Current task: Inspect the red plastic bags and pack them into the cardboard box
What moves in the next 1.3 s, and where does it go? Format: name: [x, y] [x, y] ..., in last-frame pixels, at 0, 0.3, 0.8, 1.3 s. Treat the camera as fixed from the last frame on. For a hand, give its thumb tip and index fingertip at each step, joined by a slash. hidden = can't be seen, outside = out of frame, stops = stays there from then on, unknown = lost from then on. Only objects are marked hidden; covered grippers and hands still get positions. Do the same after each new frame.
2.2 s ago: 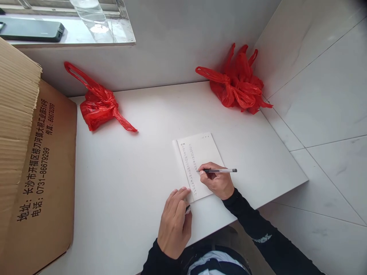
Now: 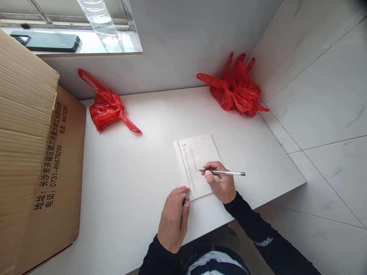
black and clear pen: [222, 172] [211, 184] [209, 185] [201, 190]
black pen cap: [184, 202] [186, 201] [185, 201] [189, 208]
left hand: [185, 203]/[190, 199] [189, 204]/[192, 197] [187, 204]/[192, 199] [190, 210]/[195, 201]
right hand: [207, 172]/[204, 170] [198, 189]/[196, 195] [196, 189]/[191, 196] [191, 197]/[183, 199]

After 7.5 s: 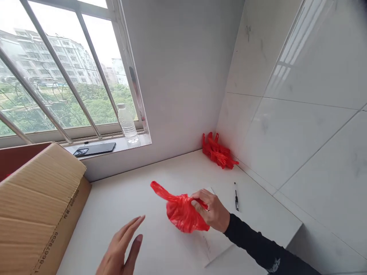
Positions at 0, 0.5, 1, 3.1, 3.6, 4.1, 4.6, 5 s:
red plastic bag with packets: [185, 213] [197, 272] [214, 246] [228, 253] [234, 256] outside outside outside
left hand: [147, 238]/[149, 220] outside outside/[201, 260] unknown
right hand: [194, 201]/[191, 202] [217, 234]/[210, 233] [222, 235]/[221, 237] [240, 231]/[245, 244] [259, 241]/[256, 218] outside [228, 274]/[217, 273] outside

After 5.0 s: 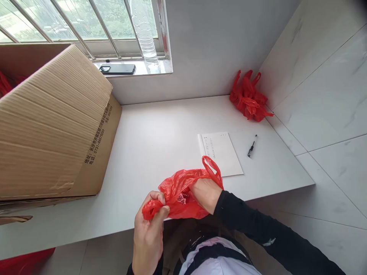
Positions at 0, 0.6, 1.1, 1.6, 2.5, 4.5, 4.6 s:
red plastic bag with packets: [183, 195] [183, 194] [187, 191] [189, 185] [190, 183] [131, 200] [132, 194]
left hand: [169, 201]/[164, 207] [171, 189]/[166, 184] [178, 192]/[170, 176] [180, 193]/[173, 176] [177, 191]/[175, 177] [122, 192]/[142, 202] [138, 217]/[139, 212]

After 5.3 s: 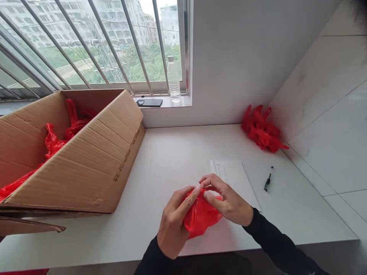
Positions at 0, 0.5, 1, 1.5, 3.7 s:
red plastic bag with packets: [201, 212] [204, 215] [206, 215] [207, 218] hidden
left hand: [193, 206]/[202, 190] [187, 208]/[197, 193] [183, 204]/[194, 190] [190, 204]/[192, 185] unknown

